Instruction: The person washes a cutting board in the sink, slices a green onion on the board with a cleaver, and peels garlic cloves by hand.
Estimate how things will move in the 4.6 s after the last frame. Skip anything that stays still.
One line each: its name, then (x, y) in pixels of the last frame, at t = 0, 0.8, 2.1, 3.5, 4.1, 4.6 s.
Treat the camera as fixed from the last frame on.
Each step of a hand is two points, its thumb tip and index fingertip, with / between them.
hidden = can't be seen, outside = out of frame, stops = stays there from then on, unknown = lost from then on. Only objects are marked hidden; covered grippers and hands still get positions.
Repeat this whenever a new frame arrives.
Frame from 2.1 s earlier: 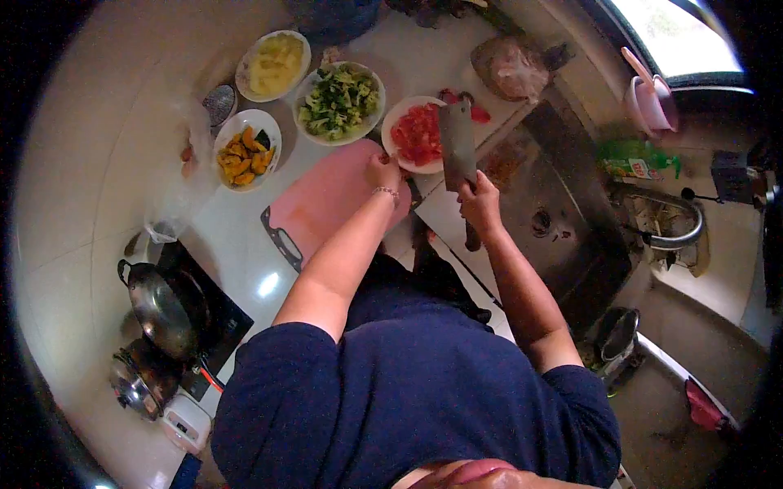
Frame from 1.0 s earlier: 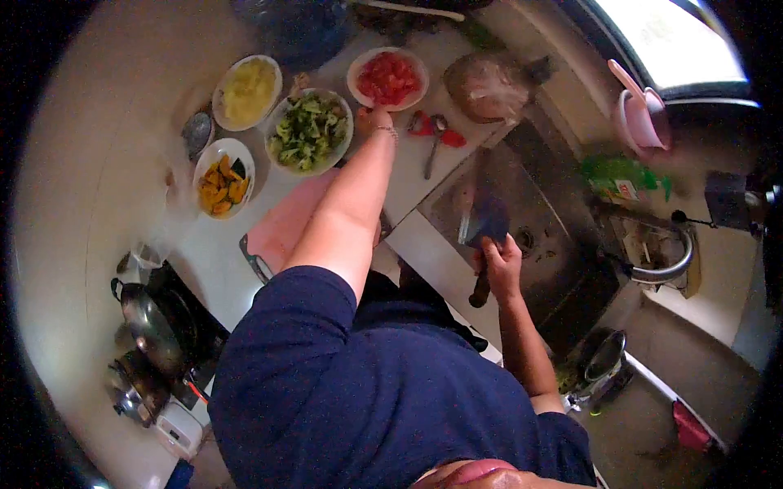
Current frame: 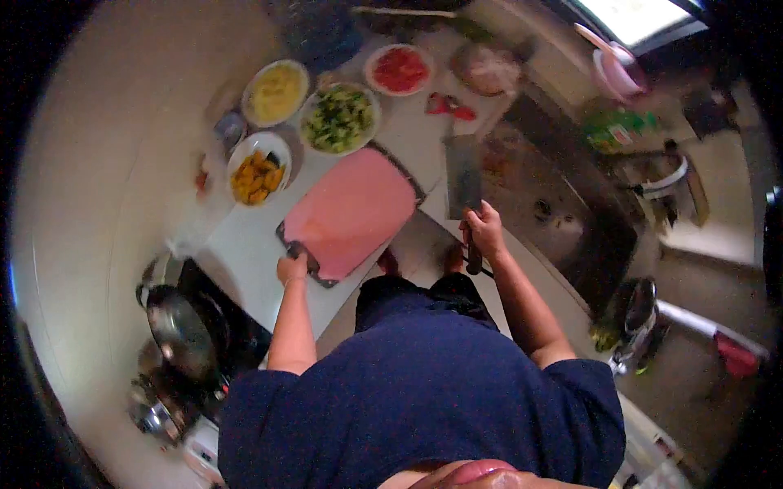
steel cleaver with dark handle: (464, 183) hidden (633, 257) (572, 183) (588, 204) (602, 236)
pink cutting board: (351, 213) (564, 235) (599, 216) (562, 206) (567, 209) (581, 208)
left hand: (305, 252)/(294, 261) (490, 261)/(492, 255) (583, 189)/(583, 192) (547, 191)/(546, 188) (554, 193)/(553, 190) (580, 194)/(578, 190)
right hand: (468, 209)/(467, 209) (620, 203)/(624, 192) (624, 273)/(622, 275) (576, 209)/(574, 202) (593, 213)/(588, 214) (599, 261)/(600, 261)

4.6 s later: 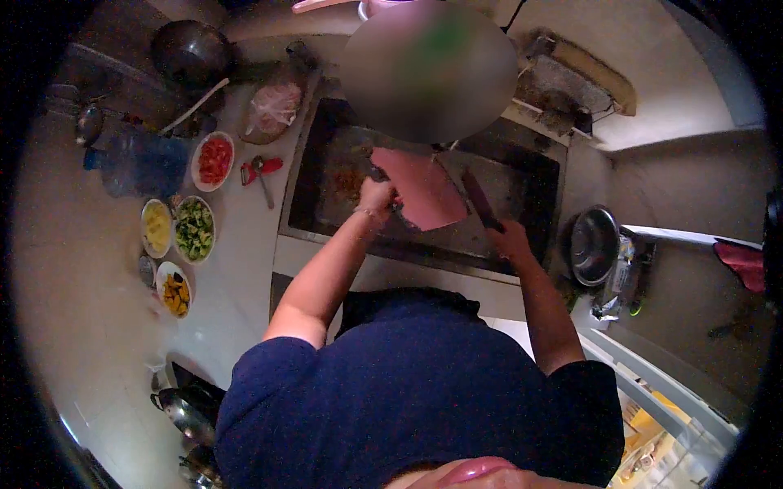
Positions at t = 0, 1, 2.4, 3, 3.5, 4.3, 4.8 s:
steel cleaver with dark handle: (478, 199) hidden (256, 248) (252, 248) stops
pink cutting board: (420, 188) (391, 198) (248, 272) stops
green onion stalk: (196, 106) (196, 106) (196, 106) (191, 82) (196, 75) (194, 328) (213, 328)
left hand: (400, 178)/(398, 174) (356, 209)/(356, 208) (234, 322)/(230, 320) (228, 326)/(228, 324) (223, 316)/(222, 313) (233, 324)/(227, 315) (240, 326)/(232, 317)
right hand: (488, 231)/(495, 228) (491, 126)/(488, 113) (266, 246)/(254, 243) (238, 64)/(228, 59) (239, 60)/(235, 55) (228, 262)/(225, 260) (263, 243)/(240, 241)

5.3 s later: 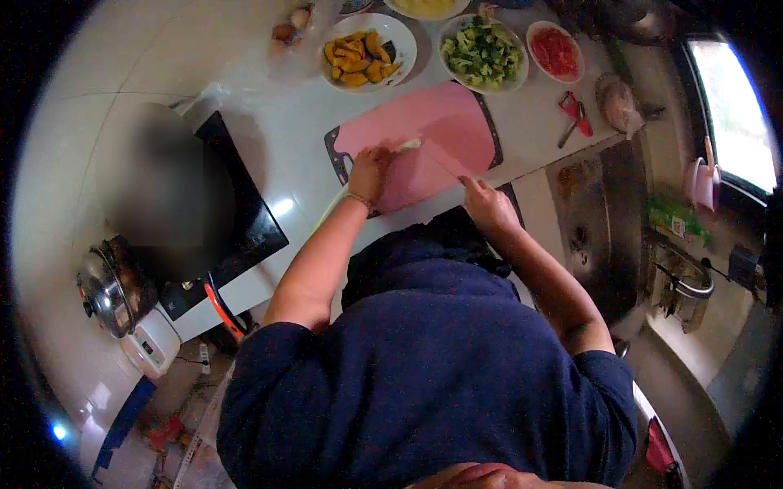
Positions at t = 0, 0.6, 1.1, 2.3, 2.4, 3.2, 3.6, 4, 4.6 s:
steel cleaver with dark handle: (445, 164) (448, 138) (473, 132) (456, 133) (449, 144) (440, 148) (440, 126) (439, 155) (438, 158)
green onion stalk: (357, 181) (320, 175) (348, 165) (388, 149) (385, 150) (372, 152) (365, 156) (361, 157) (356, 164)
left hand: (388, 162)/(393, 154) (316, 147)/(305, 138) (293, 175)/(286, 173) (429, 161)/(435, 153) (429, 163)/(436, 155) (432, 163)/(437, 158) (429, 167)/(433, 159) (429, 163)/(434, 154) (419, 166)/(423, 157)
right hand: (473, 195)/(466, 177) (476, 171)/(470, 147) (497, 172)/(495, 152) (493, 167)/(484, 149) (492, 171)/(479, 152) (471, 168)/(465, 155) (468, 150)/(469, 136) (473, 178)/(466, 158) (474, 185)/(459, 159)

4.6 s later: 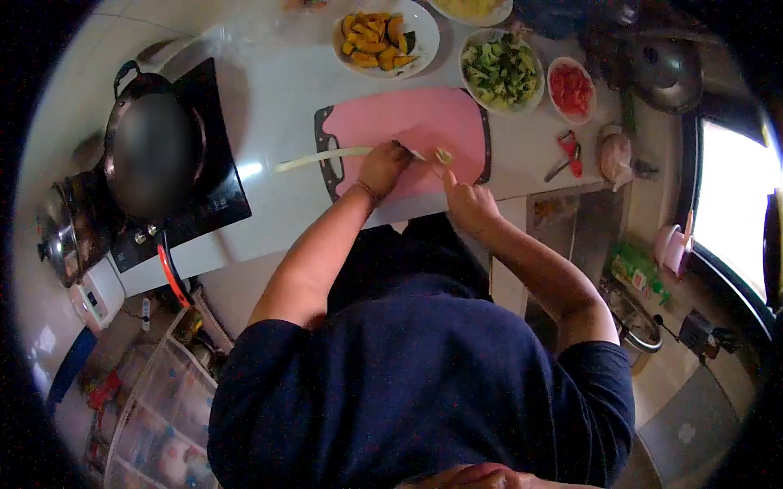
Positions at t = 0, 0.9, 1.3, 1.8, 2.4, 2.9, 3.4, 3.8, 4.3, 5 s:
steel cleaver with dark handle: (425, 160) (418, 132) (426, 137) (413, 129) (394, 129) (399, 157) (392, 163) (417, 136) (378, 144) (373, 134)
green onion stalk: (346, 152) (340, 152) (345, 152) (339, 152) (334, 154) (333, 154) (329, 155) (324, 158) (320, 158) (318, 160)
left hand: (403, 163)/(410, 156) (394, 165)/(399, 159) (392, 162)/(398, 154) (392, 164)/(398, 157) (387, 163)/(392, 155) (382, 163)/(388, 156) (371, 162)/(378, 156) (369, 158)/(374, 153) (371, 162)/(375, 157) (362, 157)/(371, 153)
right hand: (455, 197)/(447, 167) (438, 173)/(442, 156) (449, 178)/(453, 165) (428, 171)/(437, 157) (419, 173)/(421, 153) (424, 189)/(423, 179) (420, 194)/(421, 175) (432, 163)/(437, 149) (403, 176)/(409, 162) (399, 170)/(405, 153)

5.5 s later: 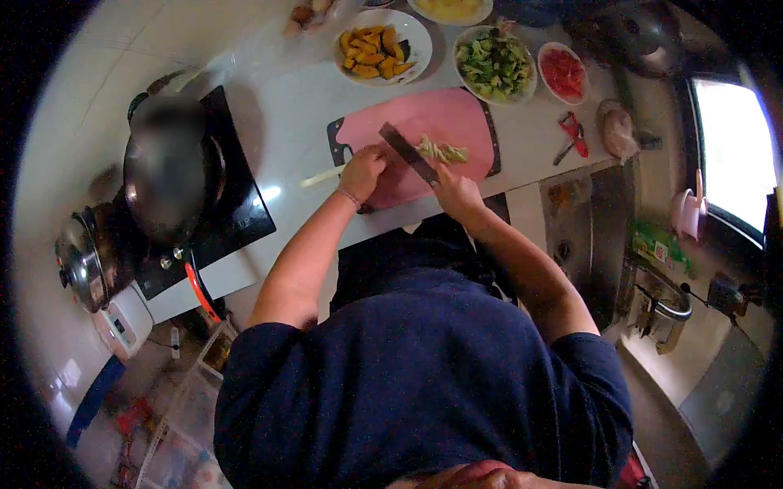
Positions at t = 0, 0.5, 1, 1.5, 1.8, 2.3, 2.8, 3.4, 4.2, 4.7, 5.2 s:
steel cleaver with dark handle: (409, 153) (490, 174) (467, 151) (432, 4) (438, 18) (485, 142) (459, 144) (446, 133) stops
green onion stalk: (338, 171) (346, 165) (346, 165) (346, 165) (346, 165) (346, 165) (346, 165) (346, 165) (347, 164) (382, 183) (595, 103)
pile of green onion slices: (443, 152) (459, 150) (466, 131) outside outside stops
left hand: (382, 165)/(388, 161) (449, 156)/(441, 125) (476, 136)/(474, 119) outside outside (372, 138)/(378, 125) (354, 149)/(352, 132) (393, 194)/(400, 162) (340, 173)/(340, 161) (385, 184)/(388, 178) (423, 172)/(430, 157)
right hand: (436, 186)/(440, 168) (490, 198)/(491, 202) (461, 175)/(462, 175) (429, 12)/(431, 16) (442, 28)/(444, 30) (492, 167)/(493, 166) (468, 177)/(470, 171) (400, 202)/(392, 189) (405, 13)/(409, 5) (424, 186)/(419, 175) (604, 127)/(605, 120)

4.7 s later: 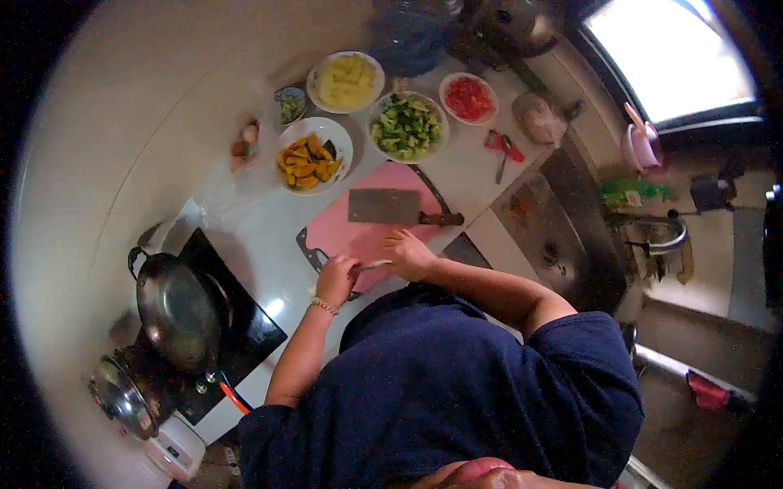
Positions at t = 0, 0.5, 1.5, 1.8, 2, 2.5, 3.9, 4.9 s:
green onion stalk: (355, 269) (502, 110) (482, 40) stops
partial garlic bulb: (401, 84) (401, 84) (402, 83) (419, 69) (452, 96) (530, 233) (608, 232) (617, 225)
left hand: (356, 269)/(356, 264) (378, 249)/(378, 235) (376, 270)/(368, 258) (376, 281)/(369, 272) (393, 247)/(388, 236) (518, 243)/(516, 237) (606, 211)/(607, 213) (614, 222)/(615, 218)
right hand: (385, 259)/(378, 252) (519, 128)/(517, 121) (403, 79)/(396, 79) (427, 71)/(424, 69) (462, 99)/(462, 94) (531, 242)/(536, 235) (611, 231)/(609, 225) (612, 229)/(610, 224)

